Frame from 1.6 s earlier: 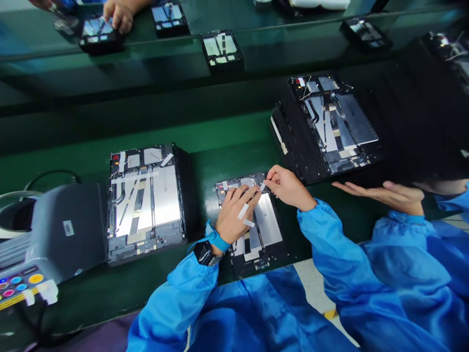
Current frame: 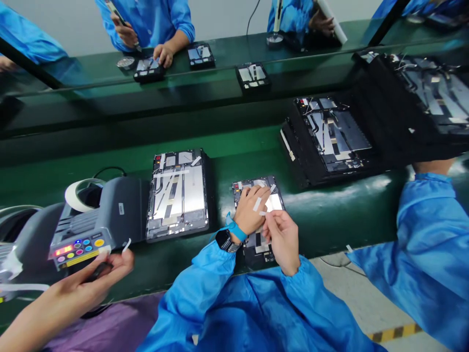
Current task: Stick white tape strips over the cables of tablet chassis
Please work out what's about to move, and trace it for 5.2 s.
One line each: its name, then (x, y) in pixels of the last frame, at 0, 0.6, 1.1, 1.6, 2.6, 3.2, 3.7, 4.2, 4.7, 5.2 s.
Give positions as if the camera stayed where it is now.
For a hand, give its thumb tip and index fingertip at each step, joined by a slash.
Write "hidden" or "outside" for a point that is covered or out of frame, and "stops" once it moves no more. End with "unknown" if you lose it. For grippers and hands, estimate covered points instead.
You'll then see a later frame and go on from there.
short white tape strip: (263, 213) (280, 209) (270, 199) (274, 196) (239, 187) stops
short white tape strip: (257, 204) (249, 204) (237, 208) (229, 227) (222, 211) (220, 207) (219, 205) (218, 207) stops
left hand: (262, 203)/(274, 192) (281, 210)/(278, 217) (275, 205)/(274, 213) (242, 215)/(239, 197) (239, 200)/(240, 199) (237, 198)/(240, 199) (238, 199)/(240, 199) (238, 198)/(234, 195) (238, 198)/(235, 195) (236, 201)/(238, 199)
right hand: (265, 212)/(265, 219) (282, 208)/(287, 213) (273, 201)/(275, 206) (270, 193)/(276, 195) (244, 193)/(234, 186) stops

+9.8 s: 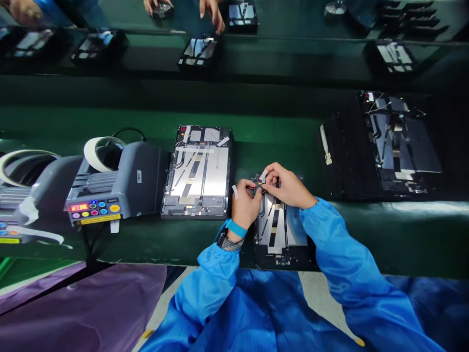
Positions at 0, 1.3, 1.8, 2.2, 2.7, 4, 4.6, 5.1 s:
open tablet chassis: (283, 222) (283, 222) (283, 222) (283, 222) (283, 222) (283, 222) (282, 223) (271, 207)
short white tape strip: (263, 177) (264, 182) (264, 181) (263, 181) (263, 183) (263, 183) (259, 191) (259, 191)
short white tape strip: (235, 192) (237, 192) (237, 192) (238, 193) (238, 193) (238, 193) (239, 199) (243, 226)
left hand: (258, 190)/(255, 188) (258, 190)/(255, 187) (257, 190)/(255, 188) (257, 190)/(255, 188) (257, 190)/(255, 188) (257, 190)/(255, 188) (258, 193)/(256, 185) (271, 230)/(261, 207)
right hand: (264, 186)/(264, 177) (263, 187)/(264, 189) (265, 188)/(265, 189) (265, 189)/(265, 189) (265, 187)/(265, 184) (263, 180)/(269, 180) (307, 196)/(311, 187) unknown

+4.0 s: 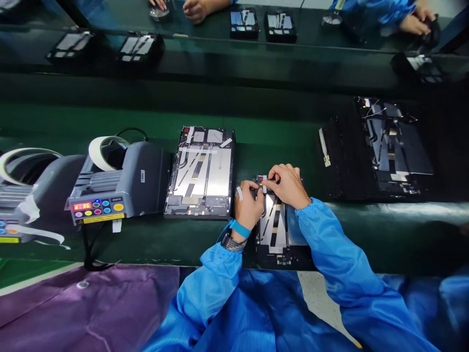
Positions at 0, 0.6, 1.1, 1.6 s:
open tablet chassis: (284, 222) (284, 224) (273, 211) (269, 246)
short white tape strip: (240, 194) (241, 199) (244, 226) hidden
left hand: (258, 191)/(257, 189) (259, 194)/(257, 186) (272, 230)/(262, 207) (243, 247)/(237, 229)
right hand: (264, 181)/(270, 181) (307, 197)/(310, 188) unknown

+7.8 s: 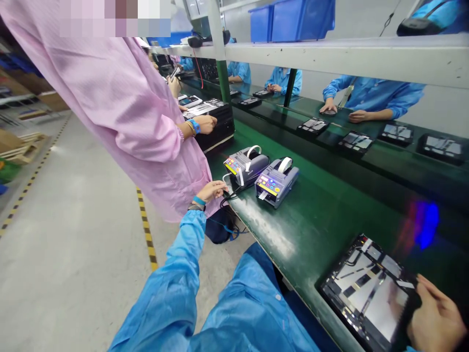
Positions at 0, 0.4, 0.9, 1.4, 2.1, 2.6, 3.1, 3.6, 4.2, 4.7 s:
open tablet chassis: (369, 291) (368, 291) (370, 295) (363, 281) stops
short white tape strip: hidden hidden hidden hidden hidden (353, 230) (355, 220) (348, 219) (339, 219) (341, 223)
long white tape strip: (226, 177) (226, 180) (225, 179) (239, 228) (374, 309) (376, 270) (374, 260) (374, 258) (368, 258) (367, 258)
left hand: (229, 185)/(224, 188) (222, 187)/(219, 191) (222, 186)/(217, 189) (244, 239)/(232, 241) (369, 296)/(326, 281) (378, 271)/(348, 257) (368, 255)/(347, 245) (368, 244)/(349, 248) (350, 247)/(349, 246) (347, 247)/(348, 246)
right hand: (414, 283)/(418, 281) (414, 286)/(418, 283) (412, 280)/(411, 279) (355, 280)/(364, 257) (373, 314)/(351, 299) (377, 269)/(369, 279) (379, 260)/(374, 272) (380, 257)/(373, 267) (375, 260)/(372, 272) (372, 260)/(370, 270)

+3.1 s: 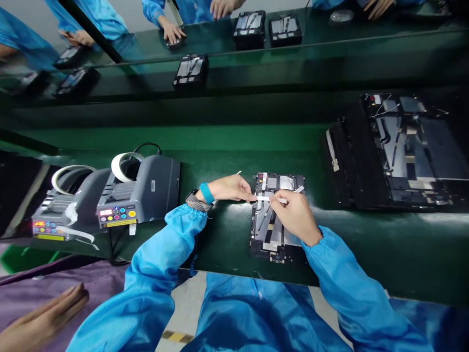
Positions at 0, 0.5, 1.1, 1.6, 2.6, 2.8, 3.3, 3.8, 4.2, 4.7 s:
short white tape strip: (239, 173) (236, 176) (234, 179) (238, 181) (235, 179) (232, 180) (231, 184) (234, 186) (235, 187) (243, 226)
left hand: (261, 202)/(248, 202) (256, 193)/(253, 200) (255, 197)/(254, 197) (254, 197)/(253, 198) (256, 196)/(252, 197) (257, 190)/(251, 195) (260, 192)/(250, 192) (257, 190)/(252, 192) (257, 191)/(252, 193) (264, 217)/(267, 209)
right hand: (272, 197)/(274, 209) (270, 196)/(272, 206) (273, 195)/(276, 206) (273, 195)/(276, 205) (274, 195)/(274, 203) (273, 195)/(274, 204) (272, 195)/(273, 204) (274, 194)/(274, 204) (281, 197)/(283, 207) (283, 194)/(289, 208)

